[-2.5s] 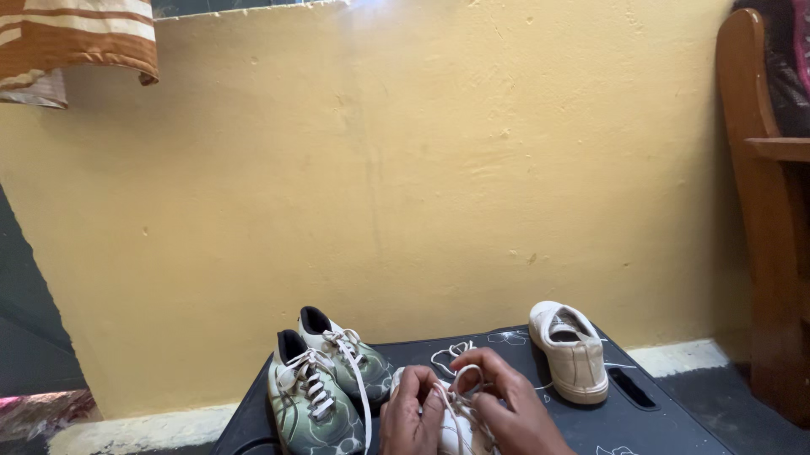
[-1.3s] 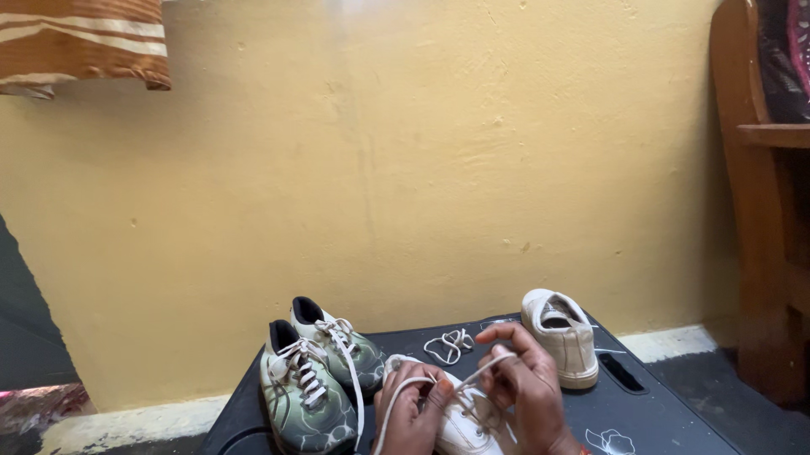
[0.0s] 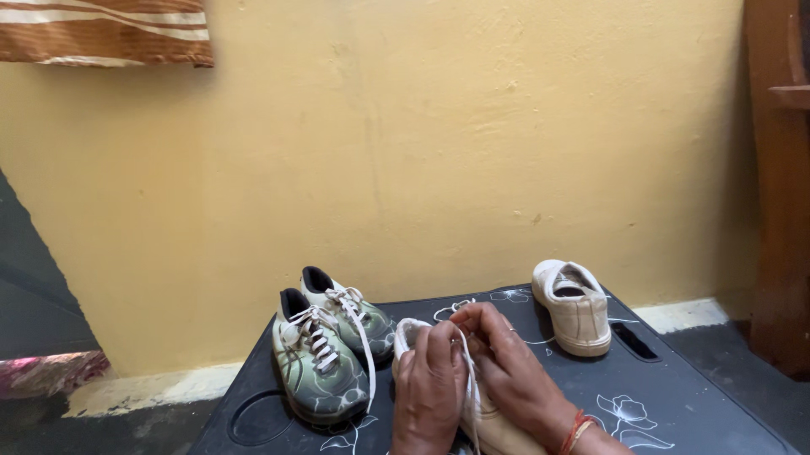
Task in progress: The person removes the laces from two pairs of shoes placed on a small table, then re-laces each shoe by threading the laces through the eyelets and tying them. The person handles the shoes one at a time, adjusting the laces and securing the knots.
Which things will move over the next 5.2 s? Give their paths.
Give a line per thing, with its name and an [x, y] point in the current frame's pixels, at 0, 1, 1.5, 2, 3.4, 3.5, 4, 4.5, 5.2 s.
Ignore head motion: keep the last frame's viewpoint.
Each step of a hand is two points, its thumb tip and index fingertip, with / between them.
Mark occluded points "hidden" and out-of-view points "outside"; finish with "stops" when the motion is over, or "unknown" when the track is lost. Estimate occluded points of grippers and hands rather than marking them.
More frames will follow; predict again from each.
white canvas shoe: [463, 394] [465, 381] [462, 422] [462, 422] [536, 436] [524, 428] [502, 420] stops
white shoelace: [470, 374] [461, 351] [452, 363] [462, 389] hidden hidden [482, 365] [456, 373] [474, 381]
left hand: [458, 348]/[450, 326] [451, 355]/[441, 338] [378, 313]/[380, 315] [332, 301]/[343, 285] [498, 381]/[480, 335] [500, 385]/[477, 340] [482, 383]/[459, 340] [462, 369]/[450, 365] [457, 365]/[448, 372]
right hand: [466, 341]/[457, 324] [478, 332]/[479, 308] [506, 325]/[489, 301] [533, 295]/[506, 296] [532, 352]/[513, 342] [524, 354]/[507, 333] [484, 375]/[460, 340] [471, 381]/[462, 357] [481, 354]/[473, 358]

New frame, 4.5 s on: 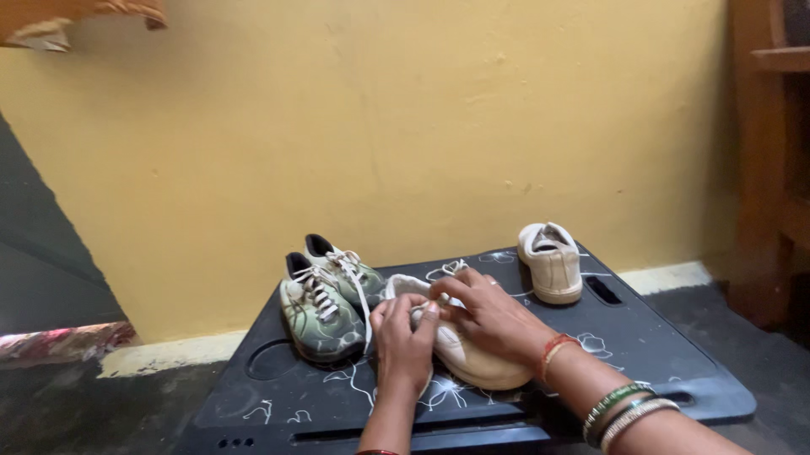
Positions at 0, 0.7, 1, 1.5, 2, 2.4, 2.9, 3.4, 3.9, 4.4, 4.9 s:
white shoelace: [428, 311] [444, 318] [453, 304] [454, 314] [433, 308] [429, 306] [428, 301] [442, 304] [443, 313] [422, 322] [423, 317]
left hand: [433, 308]/[425, 308] [428, 303]/[422, 312] [437, 308]/[421, 312] [439, 311]/[437, 307] [428, 304]/[428, 305] [422, 304]/[426, 316] [420, 300]/[425, 323] [445, 306]/[440, 320] [437, 298]/[446, 305] [351, 286]/[364, 290] [374, 289]/[377, 281]
right hand: [438, 314]/[433, 297] [451, 295]/[444, 299] [475, 267]/[477, 290] [448, 287]/[454, 252] [443, 321]/[423, 290] [436, 313]/[431, 306] [435, 301]/[444, 294] [447, 292]/[446, 286] [448, 288]/[446, 285] [444, 294]/[447, 287] [450, 304]/[441, 297]

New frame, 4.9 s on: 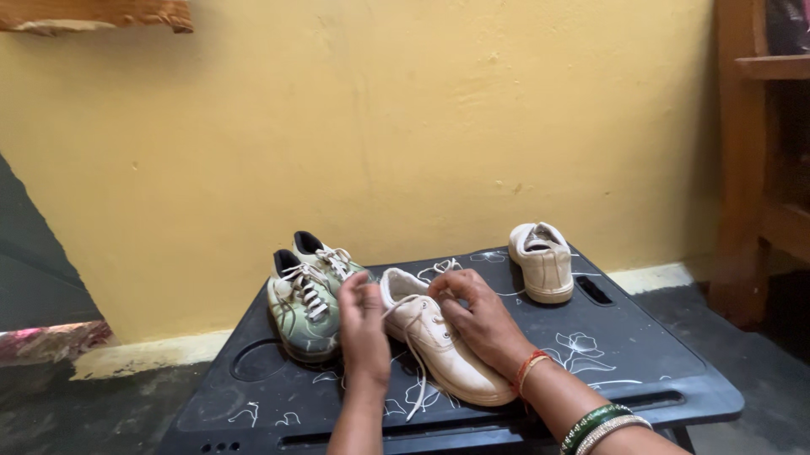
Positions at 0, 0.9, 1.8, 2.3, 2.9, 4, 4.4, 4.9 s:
white shoelace: [415, 316] [437, 314] [444, 321] [436, 312] [451, 309] [435, 320] [432, 318] [435, 301]
left hand: [367, 288]/[369, 280] [414, 318]/[421, 313] [417, 321]/[420, 309] [415, 323]/[419, 313] [410, 321]/[414, 310] [417, 302]/[414, 311] [411, 306]/[411, 321] [417, 315]/[409, 315]
right hand: [443, 302]/[434, 296] [446, 323]/[434, 313] [441, 308]/[440, 313] [443, 283]/[431, 294] [523, 280]/[524, 278] [454, 322]/[422, 295] [439, 317]/[428, 308] [446, 293]/[441, 292]

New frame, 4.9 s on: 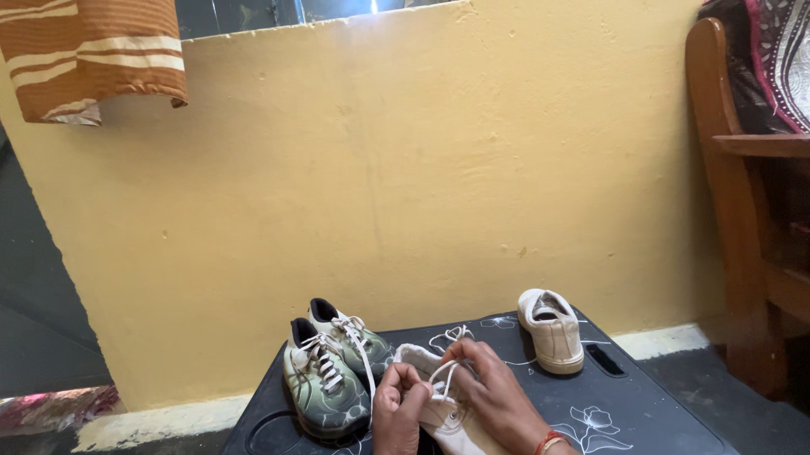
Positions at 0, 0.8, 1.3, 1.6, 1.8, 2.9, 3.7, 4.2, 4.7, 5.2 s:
white canvas shoe: [448, 412] [457, 417] [456, 417] [456, 416] [458, 414] [451, 413] [448, 411] [458, 421] [457, 425] [463, 426]
white shoelace: [444, 377] [471, 371] [471, 373] [463, 369] [459, 367] [444, 413] [444, 413] [444, 413] [453, 412] [455, 404]
left hand: [427, 386]/[418, 385] [429, 371]/[424, 383] [428, 368]/[422, 383] [429, 367]/[422, 382] [429, 366]/[421, 380] [421, 372]/[423, 377] [428, 377]/[427, 381] [435, 387]/[437, 363] [442, 388]/[452, 392] [445, 374]/[455, 388]
right hand: [455, 367]/[449, 364] [515, 339]/[496, 337] [527, 336]/[504, 331] [513, 340]/[516, 328] [494, 320]/[497, 316] [452, 398]/[442, 364] [456, 399]/[448, 371] [451, 400]/[448, 371] [471, 388]/[460, 365] [468, 388]/[460, 370]

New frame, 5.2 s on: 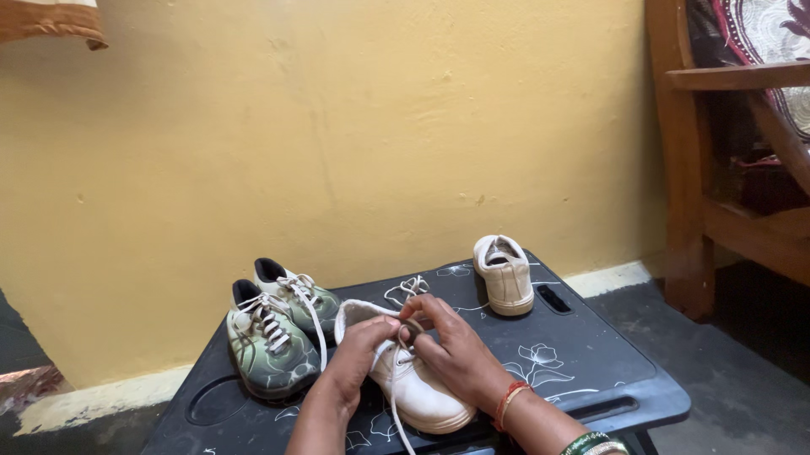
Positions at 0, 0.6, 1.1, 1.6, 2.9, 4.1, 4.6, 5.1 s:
white canvas shoe: [410, 373] [406, 362] [401, 356] [397, 357] [407, 359] [399, 365] stops
white shoelace: [400, 351] [380, 340] [373, 344] [357, 341] [397, 347] [389, 359] [382, 388] [382, 387]
left hand: [395, 325]/[405, 337] [320, 323]/[329, 331] [271, 322]/[292, 347] [222, 306]/[241, 314] [386, 330]/[387, 329] [385, 326]/[388, 318] stops
right hand: [415, 336]/[407, 319] [418, 339]/[406, 316] [414, 340]/[403, 317] [414, 340]/[404, 315] [422, 337]/[415, 340] [409, 356]/[401, 345] [401, 362]/[385, 347] [397, 354]/[409, 348]

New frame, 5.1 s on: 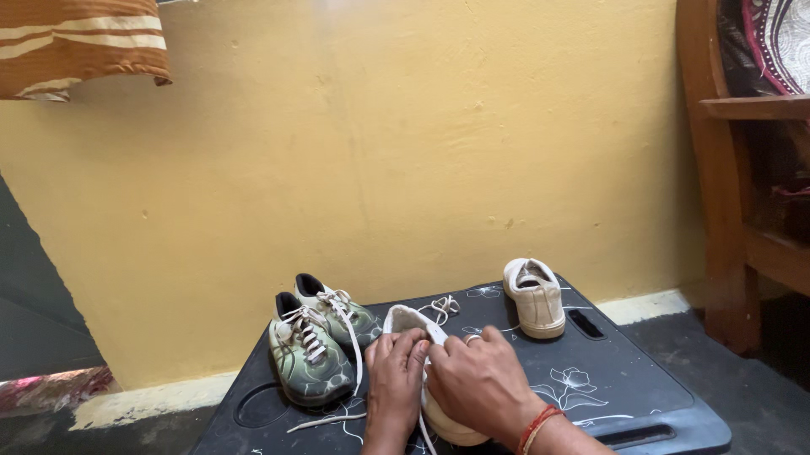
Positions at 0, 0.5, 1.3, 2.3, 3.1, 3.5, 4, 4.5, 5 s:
white canvas shoe: [430, 379] [442, 384] [447, 382] [440, 382] [435, 383] [443, 385] [437, 376] stops
white shoelace: [421, 404] [429, 382] [436, 371] [430, 370] [432, 367] [430, 366] [437, 378] [437, 378] [433, 367]
left hand: [423, 344]/[422, 335] [428, 347]/[424, 336] [430, 350]/[424, 338] [423, 344]/[419, 337] [415, 342]/[402, 350] [411, 345]/[401, 353] [415, 348]/[408, 357] [425, 347]/[411, 355] [426, 313]/[414, 311]
right hand: [434, 372]/[445, 368] [428, 371]/[451, 374] [433, 360]/[444, 365] [427, 365]/[433, 314] [440, 365]/[431, 355] [419, 340]/[418, 339] [459, 346]/[452, 323] [446, 373]/[427, 338] [440, 376]/[430, 334]

